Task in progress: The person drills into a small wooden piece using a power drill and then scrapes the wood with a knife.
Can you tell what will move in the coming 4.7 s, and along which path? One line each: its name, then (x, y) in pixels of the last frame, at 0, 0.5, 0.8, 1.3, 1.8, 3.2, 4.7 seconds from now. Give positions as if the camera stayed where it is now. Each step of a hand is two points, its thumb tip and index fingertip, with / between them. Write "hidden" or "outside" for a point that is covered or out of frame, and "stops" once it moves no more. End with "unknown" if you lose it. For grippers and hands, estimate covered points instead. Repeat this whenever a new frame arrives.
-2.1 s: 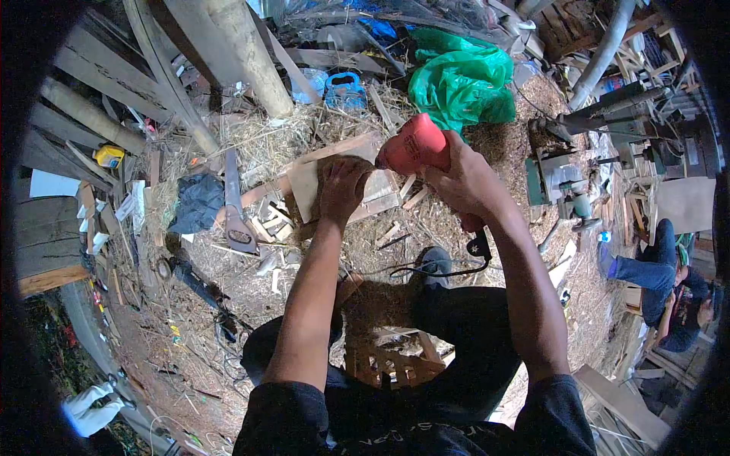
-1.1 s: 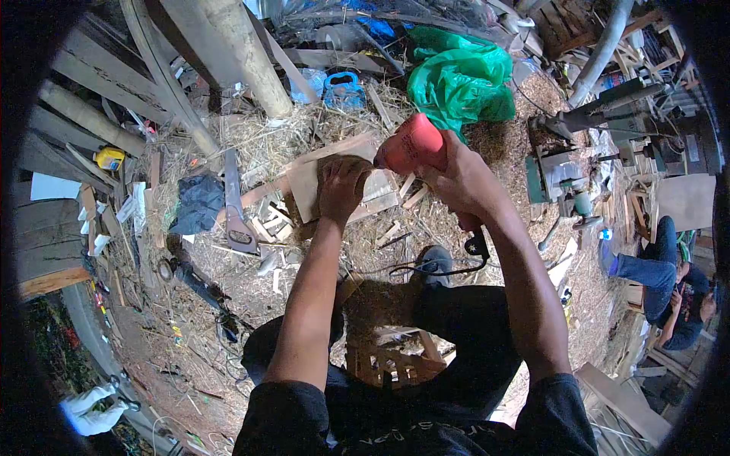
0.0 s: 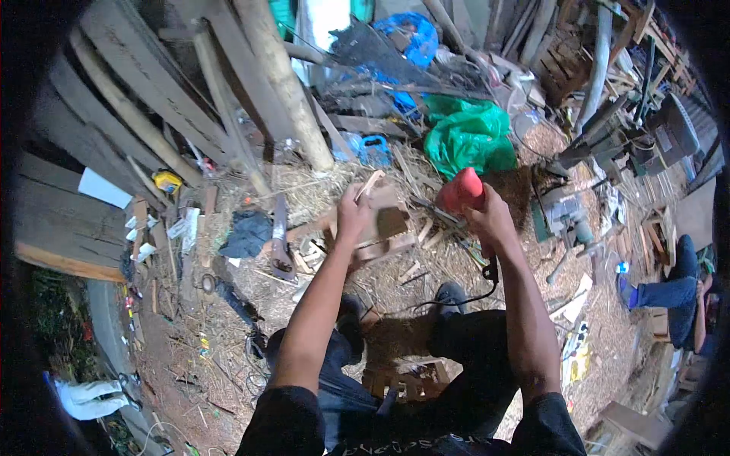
red power drill: (463, 193) (488, 185) (560, 176) (461, 220) (454, 230) (461, 252) (441, 201)
small wooden piece: (368, 186) (328, 218) (316, 220) (301, 233) (302, 226) (347, 206) (396, 211)
left hand: (365, 194)/(366, 189) (320, 215)/(325, 204) (312, 222)/(318, 209) (287, 231)/(314, 223) (297, 230)/(300, 205) (349, 217)/(350, 201) (390, 215)/(389, 208)
right hand: (467, 206)/(475, 187) (492, 210)/(495, 190) (560, 246)/(542, 189) (448, 248)/(446, 220) (435, 276)/(450, 231) (457, 275)/(462, 242) (441, 224)/(448, 190)

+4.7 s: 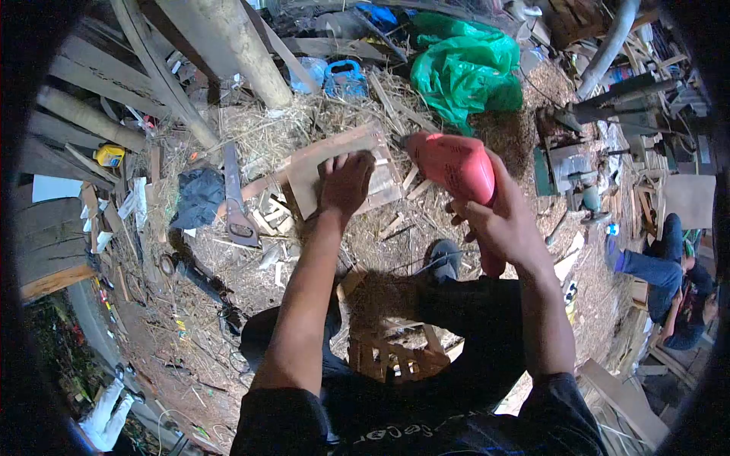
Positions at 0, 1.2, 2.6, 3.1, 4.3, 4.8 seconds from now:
red power drill: (460, 169) (438, 168) (439, 169) (439, 168) (439, 168) (438, 162)
right hand: (459, 206)/(469, 151) (446, 196)/(449, 157) (448, 201)/(447, 161) (449, 203)/(445, 161) (446, 199)/(445, 155) (445, 192)/(446, 153)

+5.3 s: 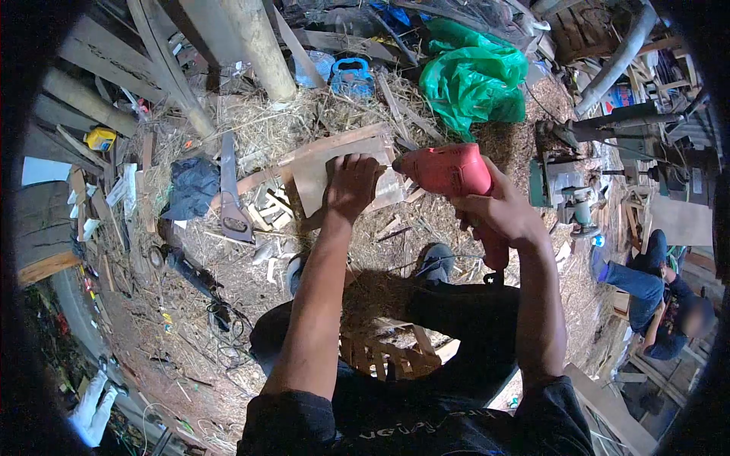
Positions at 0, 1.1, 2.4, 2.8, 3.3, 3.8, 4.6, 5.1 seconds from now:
red power drill: (453, 171) (451, 163) (446, 162) (444, 161) (444, 160) (443, 160) (440, 163) (446, 161)
right hand: (457, 202)/(459, 162) (455, 193)/(454, 159) (452, 192)/(450, 157) (450, 192)/(449, 155) (451, 191)/(451, 154) (449, 187)/(450, 153) (445, 193)/(444, 150) (453, 192)/(447, 151)

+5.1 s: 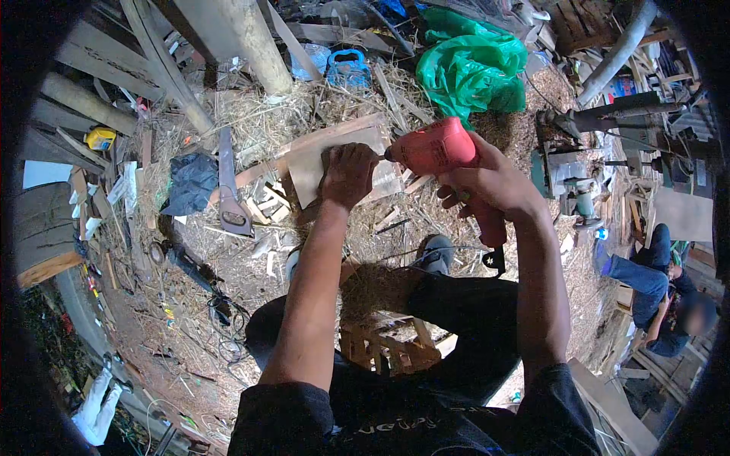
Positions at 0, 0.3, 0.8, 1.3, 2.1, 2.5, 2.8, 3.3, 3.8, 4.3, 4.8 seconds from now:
red power drill: (439, 148) (468, 147) (458, 155) (455, 156) (455, 154) (455, 154) (455, 151) stops
right hand: (446, 179)/(440, 138) (475, 178)/(471, 135) (468, 184)/(466, 143) (466, 189)/(462, 145) (465, 187)/(462, 142) (466, 184)/(462, 145) (463, 183)/(460, 146) stops

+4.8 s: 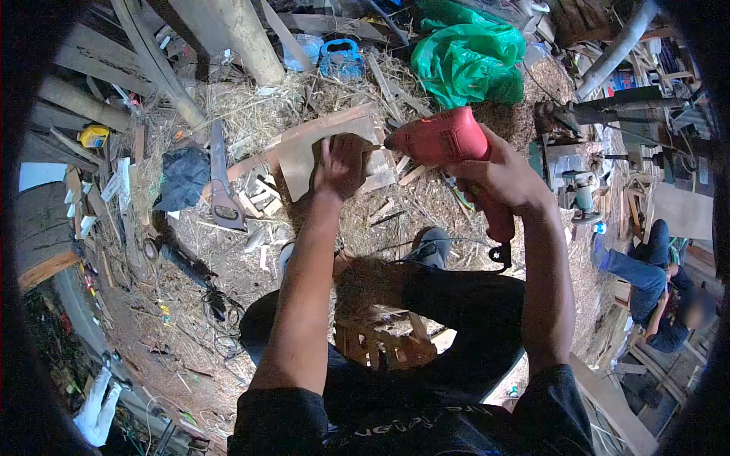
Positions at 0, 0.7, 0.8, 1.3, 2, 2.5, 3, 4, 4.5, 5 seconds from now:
left hand: (365, 158)/(362, 143) (366, 161)/(363, 143) (362, 172)/(363, 143) (364, 174)/(364, 141) (365, 166)/(365, 143) (364, 167)/(365, 144) (366, 169)/(363, 142) (367, 163)/(368, 143) (369, 156)/(364, 149) (371, 154)/(369, 147)
right hand: (453, 174)/(451, 138) (453, 172)/(452, 140) (454, 171)/(450, 141) (451, 168)/(448, 140) (448, 167)/(446, 141) (445, 168)/(444, 143) (440, 169)/(438, 136) (439, 167)/(439, 130) (451, 169)/(447, 128) (462, 172)/(461, 129)

